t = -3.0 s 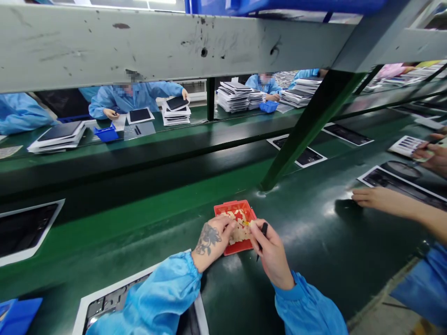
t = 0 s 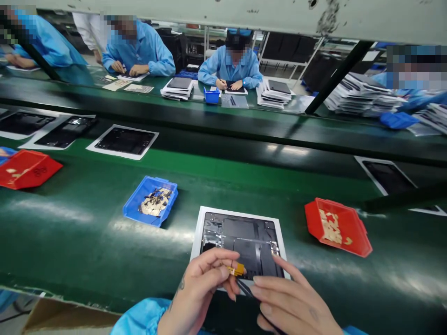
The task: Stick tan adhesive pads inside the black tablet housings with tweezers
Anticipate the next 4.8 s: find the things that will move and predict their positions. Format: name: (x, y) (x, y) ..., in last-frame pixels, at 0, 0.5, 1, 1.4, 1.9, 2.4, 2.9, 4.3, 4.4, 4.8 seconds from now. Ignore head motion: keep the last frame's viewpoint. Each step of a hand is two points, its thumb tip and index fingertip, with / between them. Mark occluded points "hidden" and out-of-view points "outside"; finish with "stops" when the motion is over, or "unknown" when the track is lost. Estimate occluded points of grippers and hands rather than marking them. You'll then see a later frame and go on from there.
black tweezers: (257, 301) (257, 295) (304, 299) (265, 224) (249, 201) (236, 205) (238, 208) (238, 212) stops
small flex strip with adhesive pad: (238, 270) (248, 277) (265, 282) (244, 232) (234, 210) (223, 217) stops
left hand: (232, 267)/(238, 256) (241, 272)/(248, 261) (217, 280)/(225, 236) (205, 231)/(204, 217) (221, 223)/(224, 224) (214, 235)/(224, 225) (219, 230)/(226, 225) (215, 234)/(220, 220) stops
right hand: (260, 318)/(256, 311) (272, 319)/(258, 315) (309, 307)/(311, 295) (261, 221)/(261, 220) (245, 197)/(246, 200) (230, 204)/(232, 206) (231, 210)/(234, 209) (229, 215)/(230, 213) stops

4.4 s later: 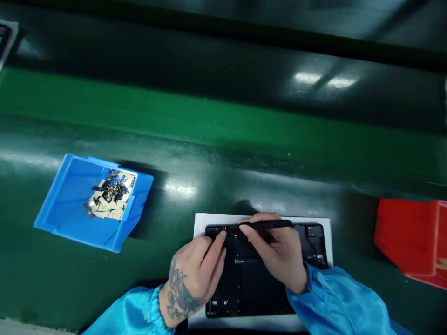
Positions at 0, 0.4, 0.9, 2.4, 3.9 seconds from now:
black tweezers: (264, 224) (265, 232) (279, 242) (275, 230) (262, 249)
left hand: (219, 252)/(225, 231) (222, 250)/(225, 229) (223, 249)/(225, 228) (222, 251)/(226, 228) (221, 258)/(235, 238)
right hand: (245, 226)/(248, 223) (242, 232)/(248, 227) (255, 240)/(262, 233) (254, 230)/(256, 224) (245, 247)/(244, 245)

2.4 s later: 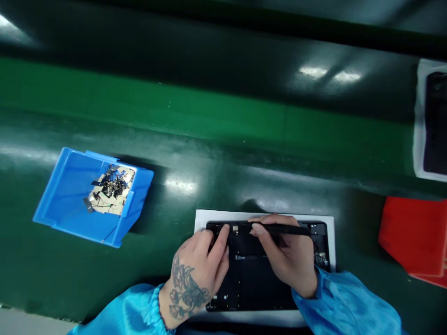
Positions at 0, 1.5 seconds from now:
black tweezers: (278, 228) (264, 246)
left hand: (223, 248)/(228, 225) (222, 255)/(236, 235)
right hand: (256, 227)/(259, 221) (246, 245)/(246, 242)

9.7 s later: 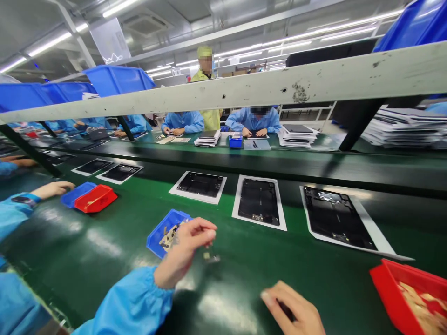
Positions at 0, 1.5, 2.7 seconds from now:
black tweezers: (285, 309) (307, 273) hidden
small flex strip with adhesive pad: (212, 257) (279, 271) (244, 295)
black tablet housing: (337, 218) (337, 218) (293, 210)
white protective sheet: (342, 221) (342, 221) (295, 213)
left hand: (214, 231)/(213, 229) (282, 267)/(275, 266) (238, 285)/(238, 285)
right hand: (262, 290)/(263, 296) (282, 266)/(284, 275) (298, 206)/(304, 205)

